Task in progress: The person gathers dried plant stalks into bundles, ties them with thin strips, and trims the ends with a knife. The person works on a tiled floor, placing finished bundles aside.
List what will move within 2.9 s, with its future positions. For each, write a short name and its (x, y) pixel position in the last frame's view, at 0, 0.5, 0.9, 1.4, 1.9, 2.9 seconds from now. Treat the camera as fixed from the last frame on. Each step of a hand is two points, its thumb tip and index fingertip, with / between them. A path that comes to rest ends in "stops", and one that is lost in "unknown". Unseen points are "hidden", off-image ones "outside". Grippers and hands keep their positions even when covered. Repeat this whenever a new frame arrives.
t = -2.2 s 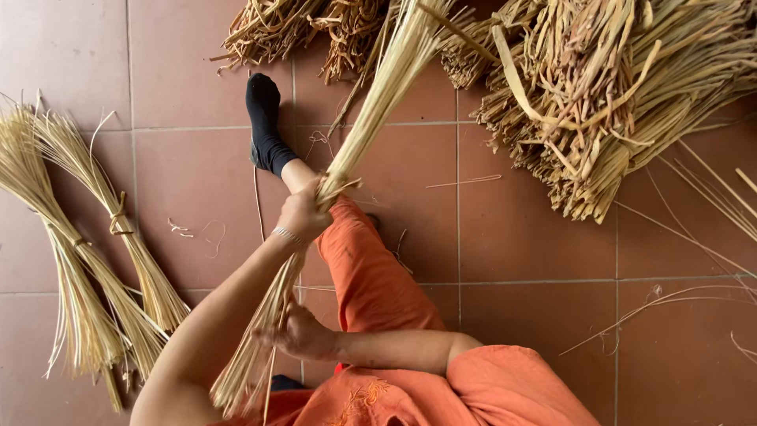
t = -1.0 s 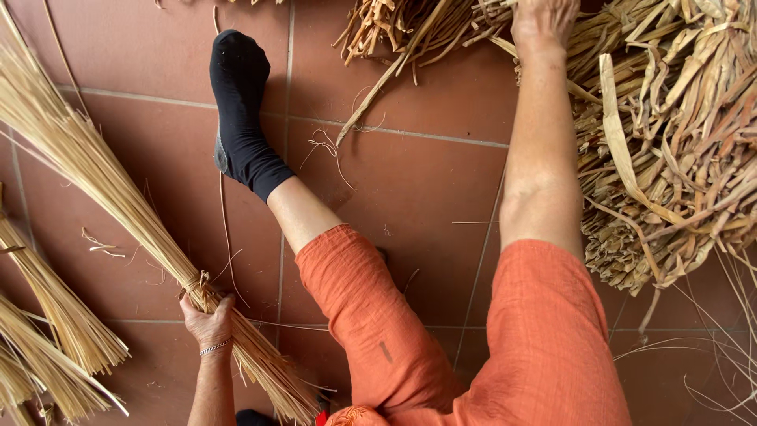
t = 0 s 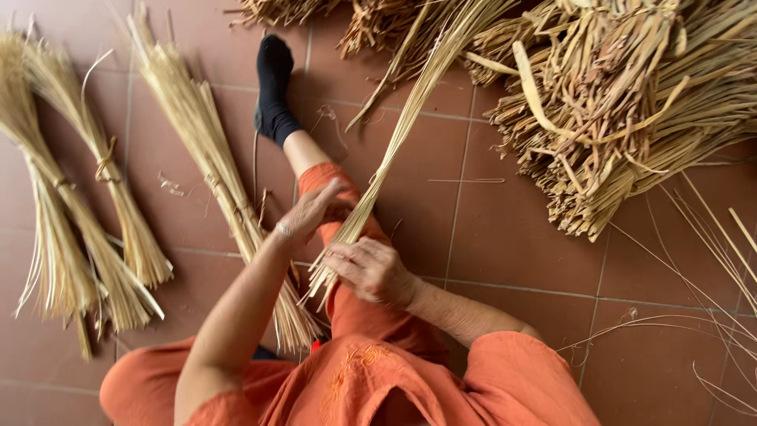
loose bunch of pale strips: (396, 136) (359, 156) (237, 173) (205, 171) (210, 189) (240, 217)
long thin brownish strip: (254, 160) (254, 160) (254, 160) (254, 160) (254, 160) (279, 194)
left hand: (330, 183)/(345, 188) (322, 224)/(324, 212) (243, 266)/(237, 245) (266, 261)/(269, 257) (262, 286)/(270, 287) (277, 264)/(282, 261)
right hand: (339, 267)/(329, 257) (317, 285)/(310, 280) (409, 157)/(406, 155) (430, 59)/(437, 38) (447, 23)/(448, 15) (311, 293)/(299, 276)

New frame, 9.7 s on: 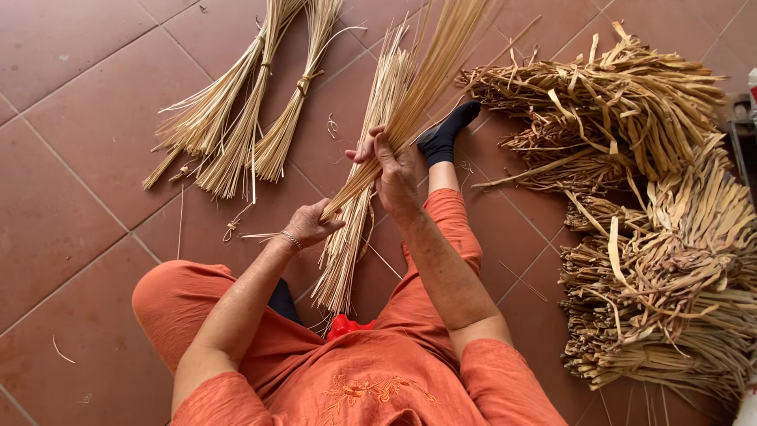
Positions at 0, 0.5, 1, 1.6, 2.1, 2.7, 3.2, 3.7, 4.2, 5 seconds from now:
loose bunch of pale strips: (400, 124) (397, 145) (393, 165) (370, 168) (291, 160) (287, 161) (309, 171) (294, 178) (335, 159) (383, 164)
single long pale strip: hidden hidden (485, 117) (514, 118) (452, 125) (401, 131) (371, 173) (455, 184) (434, 167) (423, 190)
left hand: (345, 221)/(336, 205) (349, 203)/(356, 205) (343, 218)/(349, 216) (341, 212)/(341, 213) (274, 188)/(271, 188) (279, 193)/(277, 192) (285, 215)/(282, 216) (283, 206)/(278, 209) (328, 186)/(327, 189) (372, 199)/(373, 196)
right hand: (382, 137)/(370, 132) (372, 174)/(363, 158) (514, 128)/(516, 114) (527, 112)/(536, 119) unknown

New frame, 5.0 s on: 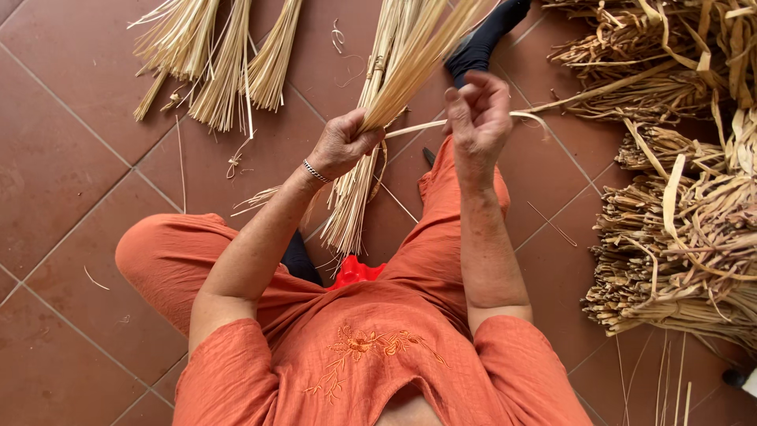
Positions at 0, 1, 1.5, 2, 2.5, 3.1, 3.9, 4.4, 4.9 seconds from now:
large tied bundle of pale stalks: (378, 77) (378, 77) (378, 77) (378, 77) (355, 35) outside stops
loose bunch of pale strips: (396, 89) hidden hidden (94, 206) (139, 66) (273, 107) (505, 110) (509, 198) (581, 307)
single long pale strip: (444, 122) hidden hidden hidden (259, 46) (343, 94) (620, 245) (538, 346) outside
right hand: (450, 95)/(464, 87) (516, 175)/(514, 179) (381, 159)/(385, 153) (341, 178)/(390, 148) (325, 129)/(358, 104) (335, 114)/(312, 125) (540, 182)/(545, 184) (572, 366)/(561, 358) outside

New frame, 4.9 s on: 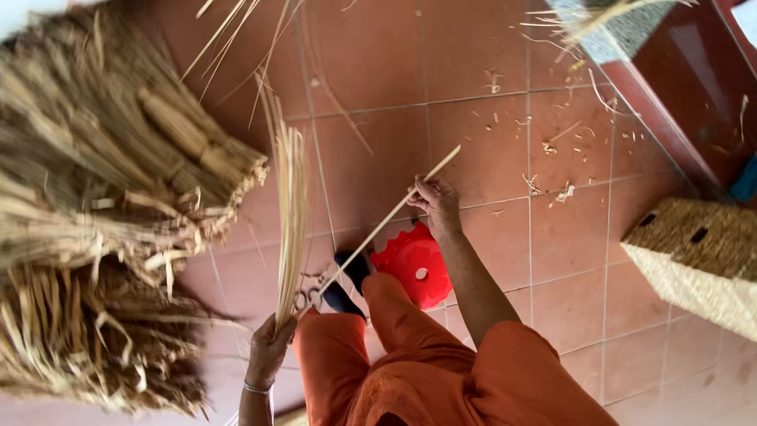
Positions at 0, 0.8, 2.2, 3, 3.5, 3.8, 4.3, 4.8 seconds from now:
loose bunch of pale strips: (291, 237) (325, 113) outside (529, 28) (528, 30) (504, 68) (438, 264) (440, 319)
knife with brown wooden handle: hidden hidden hidden outside outside (704, 56) (598, 121) (525, 155)
single long pale strip: (390, 215) (372, 173) outside (561, 70) (563, 46) (540, 53) (422, 203) (412, 278)
left hand: (294, 322)/(297, 324) (300, 185)/(296, 192) outside/(554, 4) (569, 82)/(564, 88) (579, 91)/(579, 96) (559, 127)/(560, 130) (504, 256)/(510, 258) (493, 290)/(498, 288)
right hand: (420, 181)/(418, 181) (503, 236)/(494, 237) (707, 30)/(706, 30) outside outside (691, 17)/(679, 23) (577, 114)/(575, 122) (512, 139)/(521, 165)

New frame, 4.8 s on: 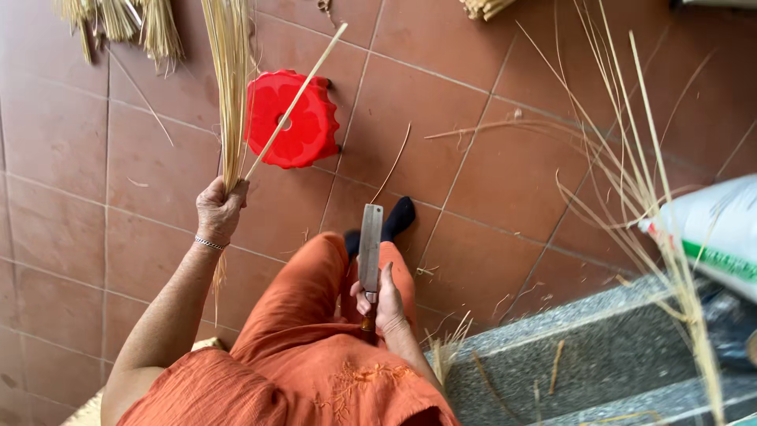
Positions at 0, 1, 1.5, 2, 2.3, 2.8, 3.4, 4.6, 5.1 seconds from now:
loose bunch of pale strips: (233, 106) outside outside outside outside outside outside outside outside
knife with brown wooden handle: (370, 270) (329, 35) outside outside outside outside outside outside outside
single long pale strip: (296, 101) outside outside outside outside outside outside outside outside
left hand: (244, 183)/(244, 189) outside outside outside outside outside outside outside outside
right hand: (392, 263)/(361, 263) (328, 30)/(328, 32) outside outside outside outside outside outside outside

